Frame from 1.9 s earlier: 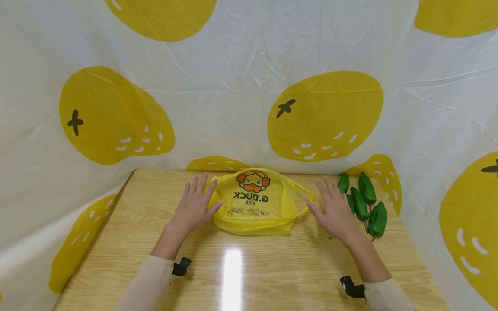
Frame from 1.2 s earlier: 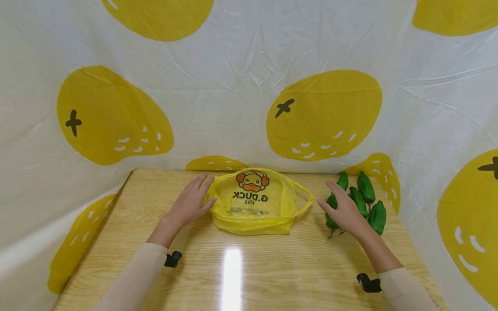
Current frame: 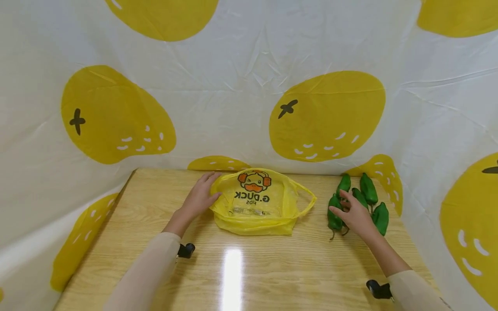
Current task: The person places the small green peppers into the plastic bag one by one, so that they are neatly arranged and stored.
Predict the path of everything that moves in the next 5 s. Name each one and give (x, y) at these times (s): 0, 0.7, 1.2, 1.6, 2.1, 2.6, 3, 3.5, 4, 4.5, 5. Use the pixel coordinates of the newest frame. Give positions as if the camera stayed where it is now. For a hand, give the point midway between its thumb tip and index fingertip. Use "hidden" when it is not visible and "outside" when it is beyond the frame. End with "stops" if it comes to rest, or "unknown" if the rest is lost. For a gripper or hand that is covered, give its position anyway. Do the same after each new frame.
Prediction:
green pepper: (335, 213) (333, 212) (328, 214) (326, 214) (325, 214) (326, 215) (326, 213) (330, 211) (333, 205) (332, 194) (317, 188)
right hand: (340, 199) (339, 205) (335, 209) (331, 211) (332, 213) (331, 217) (333, 215) (335, 212) (339, 205) (338, 192) (323, 185)

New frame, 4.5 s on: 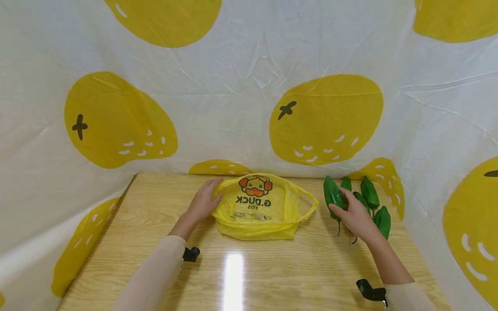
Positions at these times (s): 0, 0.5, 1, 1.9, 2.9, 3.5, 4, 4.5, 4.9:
green pepper: (334, 198) (318, 192) (298, 191) (280, 193) (261, 194) (251, 195) (245, 196) (242, 198) (242, 199)
right hand: (339, 196) (324, 189) (305, 190) (286, 192) (267, 193) (254, 199) (248, 203) stops

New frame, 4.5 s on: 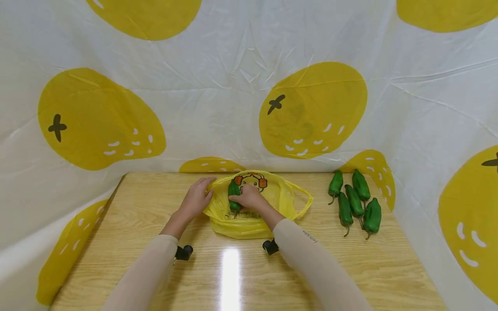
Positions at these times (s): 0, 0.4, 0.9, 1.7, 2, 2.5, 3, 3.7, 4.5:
right hand: (237, 200) (238, 200) (240, 197) (240, 197) (240, 196) (244, 191) (267, 189) (313, 190) (348, 197)

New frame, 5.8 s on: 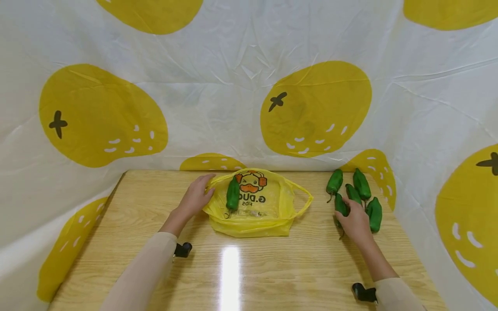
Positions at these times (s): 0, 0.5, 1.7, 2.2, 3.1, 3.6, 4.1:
slender green pepper: (341, 209) (339, 209) (341, 210) (341, 201) (317, 188) (302, 180) (279, 181)
right hand: (345, 206) (343, 209) (346, 207) (345, 197) (321, 181) (306, 175) (286, 176)

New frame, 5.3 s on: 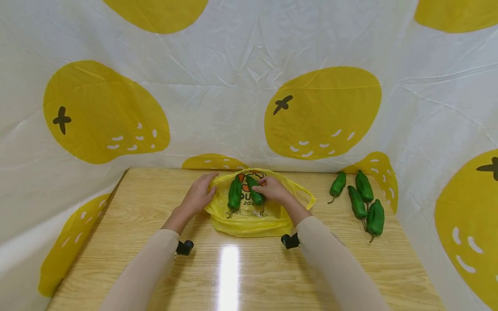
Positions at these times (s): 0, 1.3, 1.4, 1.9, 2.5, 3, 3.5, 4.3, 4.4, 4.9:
slender green pepper: (255, 190) (246, 194) stops
right hand: (260, 186) (254, 193) (254, 193) (253, 192) (254, 190) (257, 185) (259, 184) (291, 180) (296, 180) (337, 180)

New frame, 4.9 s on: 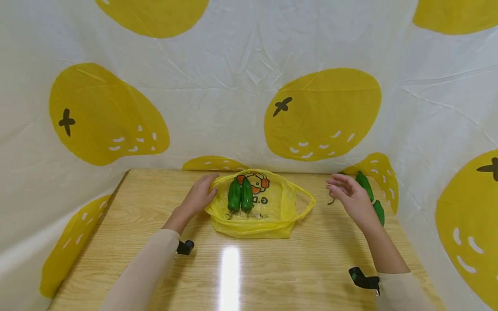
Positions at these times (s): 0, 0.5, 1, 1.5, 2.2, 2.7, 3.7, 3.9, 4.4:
plump green pepper: (377, 214) (377, 214) (377, 214) (375, 218) (375, 219) (376, 218) (380, 208) (375, 202) (352, 191)
right hand: (337, 181) (375, 192) (392, 206) (390, 213) (388, 218) (390, 218) (392, 208) (387, 202) (361, 189)

